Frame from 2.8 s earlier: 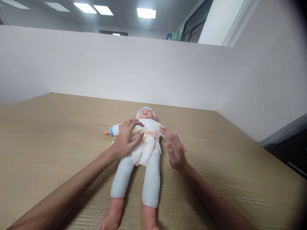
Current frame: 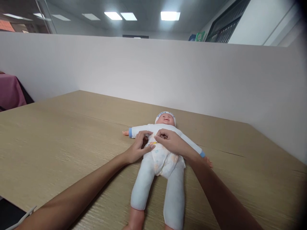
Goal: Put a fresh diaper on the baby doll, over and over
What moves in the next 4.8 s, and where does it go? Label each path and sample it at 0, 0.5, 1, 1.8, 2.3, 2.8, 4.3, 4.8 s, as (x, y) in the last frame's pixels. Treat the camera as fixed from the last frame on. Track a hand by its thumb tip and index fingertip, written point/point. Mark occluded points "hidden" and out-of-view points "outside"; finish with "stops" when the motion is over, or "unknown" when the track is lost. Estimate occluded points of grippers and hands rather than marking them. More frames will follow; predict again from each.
left hand: (154, 145)/(152, 134) (153, 145)/(154, 137) (153, 145)/(155, 139) (147, 164)/(154, 150) (157, 137)/(150, 141) (154, 138)/(149, 143) (151, 135)/(147, 141) (160, 136)/(154, 140)
right hand: (155, 137)/(159, 142) (153, 136)/(158, 142) (157, 140)/(161, 139) (174, 196)/(168, 191) (172, 192)/(168, 189) (170, 192)/(164, 190) (168, 189)/(164, 190) (176, 183)/(171, 180)

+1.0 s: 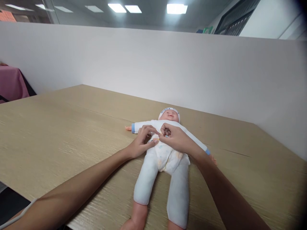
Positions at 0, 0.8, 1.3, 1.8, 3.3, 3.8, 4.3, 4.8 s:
left hand: (157, 141)/(159, 134) (151, 159)/(159, 145) (161, 133)/(154, 137) (158, 133)/(153, 138) (155, 130)/(151, 136) (164, 132)/(158, 136) (146, 125)/(141, 131) (140, 127)/(134, 134)
right hand: (161, 136)/(166, 135) (179, 192)/(173, 187) (177, 188)/(173, 185) (174, 188)/(168, 186) (173, 185)/(168, 186) (180, 180)/(177, 177) (156, 134)/(155, 126) (154, 124)/(152, 122)

